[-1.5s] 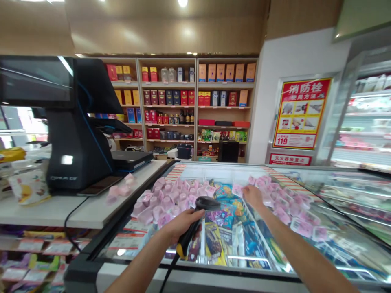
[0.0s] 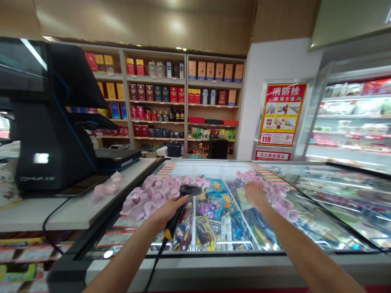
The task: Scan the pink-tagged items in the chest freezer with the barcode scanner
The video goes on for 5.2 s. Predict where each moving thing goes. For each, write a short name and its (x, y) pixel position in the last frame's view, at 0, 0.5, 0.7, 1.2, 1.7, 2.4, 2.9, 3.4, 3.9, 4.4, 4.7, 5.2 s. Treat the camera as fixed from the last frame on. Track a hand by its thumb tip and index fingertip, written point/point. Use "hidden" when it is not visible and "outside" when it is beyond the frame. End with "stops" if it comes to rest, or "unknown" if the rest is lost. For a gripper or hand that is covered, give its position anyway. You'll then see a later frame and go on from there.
black and yellow barcode scanner: (181, 203) (184, 206) (179, 208) (176, 206) (177, 205) (190, 206) (186, 208) (169, 210) (180, 209) (190, 210) (187, 211) (170, 210)
pink jelly cup: (249, 186) (217, 188) (217, 188) (215, 186) (203, 186) hidden hidden hidden hidden hidden hidden hidden
pink jelly cup: hidden hidden hidden hidden hidden (254, 201) (224, 190) (218, 190) hidden hidden hidden hidden
pink jelly cup: hidden hidden hidden hidden hidden hidden hidden hidden hidden (241, 191) (223, 186) (213, 192)
left hand: (189, 195)/(187, 204) (193, 198)/(191, 209) (189, 198)/(185, 208) (185, 198)/(182, 208) (185, 199)/(182, 210) (198, 199)/(195, 209) (195, 204)/(192, 215) (179, 202)/(177, 211) (189, 201)/(186, 210) (199, 204)/(195, 215) (196, 204)/(191, 215) (180, 201)/(177, 210)
right hand: (245, 190)/(242, 189) (222, 185)/(217, 187) (221, 185)/(216, 186) (215, 185)/(216, 183) (205, 190)/(207, 181) (254, 197)/(253, 197) (226, 184)/(224, 184) (222, 185)/(220, 186) (239, 188)/(237, 183) (246, 189)/(244, 189) (227, 184)/(226, 184) (216, 190)/(215, 191)

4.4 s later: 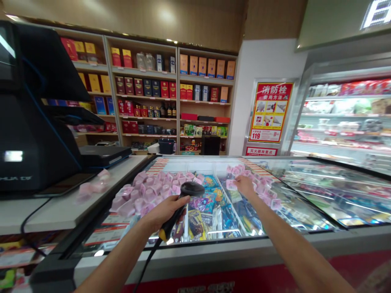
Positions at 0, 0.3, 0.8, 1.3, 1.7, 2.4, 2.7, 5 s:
black and yellow barcode scanner: (181, 203) (179, 204) (162, 205) (172, 205) (182, 203) (182, 204) (172, 209) (184, 196)
pink jelly cup: (232, 185) (214, 180) (205, 187) (200, 182) hidden hidden hidden hidden
left hand: (190, 197)/(187, 208) (187, 197)/(183, 208) (172, 195)/(169, 205) (181, 196)/(178, 205) (191, 194)/(187, 204) (191, 197)/(186, 207) (182, 199)/(178, 209) (186, 193)/(186, 202)
right hand: (236, 182)/(235, 182) (218, 179)/(218, 179) (208, 185)/(207, 186) (205, 184)/(203, 178) (254, 183)/(253, 182) (221, 185)/(216, 183) (215, 187)/(209, 186) (221, 171)/(222, 168)

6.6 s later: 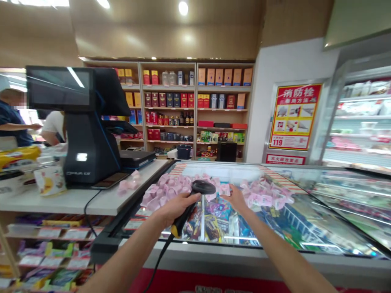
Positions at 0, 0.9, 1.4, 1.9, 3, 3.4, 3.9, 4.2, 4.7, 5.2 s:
black and yellow barcode scanner: (192, 202) (173, 202) (185, 199) (191, 199) (191, 196) (182, 200) (183, 203) (187, 202) (184, 201) (178, 204)
pink jelly cup: (225, 190) (209, 181) hidden hidden hidden hidden hidden hidden hidden hidden
pink jelly cup: hidden hidden hidden (238, 184) (224, 186) (220, 186) hidden hidden hidden hidden
pink jelly cup: hidden hidden hidden hidden hidden hidden (243, 190) (232, 180) (224, 183) (211, 190)
left hand: (200, 194)/(196, 201) (181, 195)/(178, 203) (192, 193)/(190, 201) (198, 192)/(195, 200) (198, 188)/(195, 196) (189, 191)/(186, 199) (191, 195)/(187, 203) (194, 195)/(191, 202) (192, 194)/(188, 201) (187, 196)/(184, 205)
right hand: (221, 195)/(223, 189) (210, 179)/(216, 177) (217, 175)/(221, 171) (239, 183)/(237, 182) unknown

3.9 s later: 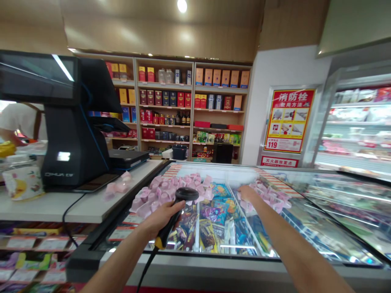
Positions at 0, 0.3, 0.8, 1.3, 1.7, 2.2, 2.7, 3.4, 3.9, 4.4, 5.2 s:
black and yellow barcode scanner: (177, 210) (182, 209) (178, 209) (171, 212) (171, 212) (188, 219) (186, 215) (182, 211) (177, 209) (191, 215) (186, 214)
pink jelly cup: (240, 194) (229, 184) (221, 186) (208, 193) hidden hidden hidden hidden hidden hidden hidden
pink jelly cup: hidden hidden hidden hidden hidden (243, 202) (224, 190) (219, 190) (212, 194) hidden hidden
pink jelly cup: hidden hidden hidden hidden hidden hidden hidden hidden hidden (245, 195) (225, 190)
left hand: (186, 201)/(182, 211) (189, 201)/(186, 209) (187, 201)/(183, 209) (182, 203)/(178, 212) (180, 204)/(177, 212) (196, 211)/(191, 220) (194, 206)/(190, 215) (190, 202)/(187, 212) (185, 199)/(182, 208) (199, 204)/(195, 214) (194, 206)/(191, 215)
right hand: (242, 196)/(238, 194) (231, 180)/(228, 182) (226, 185)/(220, 186) (209, 190)/(212, 185) (200, 187)/(208, 183) (242, 207)/(242, 205) (228, 185)/(226, 186) (223, 185)/(223, 188) (215, 190)/(216, 192) (243, 195)/(242, 191) (229, 187)/(227, 186)

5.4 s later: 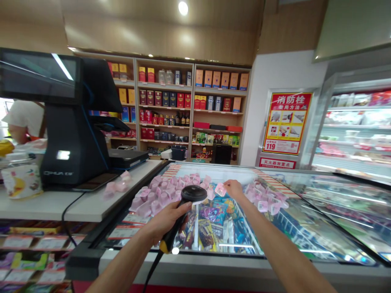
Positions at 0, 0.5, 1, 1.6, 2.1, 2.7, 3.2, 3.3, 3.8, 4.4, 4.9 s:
black and yellow barcode scanner: (183, 211) (178, 206) (182, 199) (179, 205) (167, 205) (164, 206) (185, 208) (184, 209) (187, 209) (180, 215) (174, 203)
pink jelly cup: (221, 190) (220, 187) (219, 184) (222, 179) (216, 188) hidden hidden hidden hidden hidden hidden
pink jelly cup: hidden hidden hidden hidden hidden hidden hidden (249, 189) (234, 185) (222, 189) (216, 194)
left hand: (192, 203)/(188, 213) (187, 198)/(184, 207) (191, 191)/(188, 200) (188, 197)/(184, 206) (174, 195)/(172, 205) (172, 196)/(171, 206) (193, 199)/(191, 210) (192, 199)/(190, 210) (196, 200)/(192, 209) (190, 204)/(186, 215) (183, 192)/(180, 202)
right hand: (225, 186)/(223, 186) (225, 183)/(223, 183) (224, 180)/(222, 180) (225, 176)/(224, 176) (217, 184)/(218, 182) (200, 177)/(201, 175) (248, 195)/(245, 191) (248, 195)/(246, 192) (237, 183)/(236, 182) (227, 183)/(225, 184) (218, 189)/(219, 188)

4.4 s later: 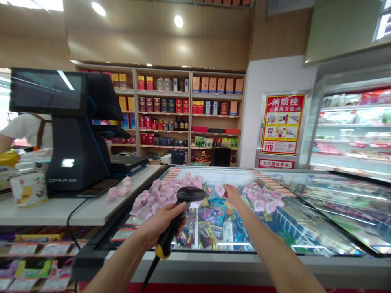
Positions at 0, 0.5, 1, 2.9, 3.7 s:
black and yellow barcode scanner: (178, 214) (173, 204) (182, 202) (179, 205) (192, 204)
left hand: (187, 204)/(184, 214) (181, 193)/(179, 203) (192, 194)/(187, 202) (188, 195)/(185, 205) (201, 196)/(197, 206)
right hand: (225, 185)/(222, 186) (217, 190)/(218, 190) (236, 191)/(235, 187) unknown

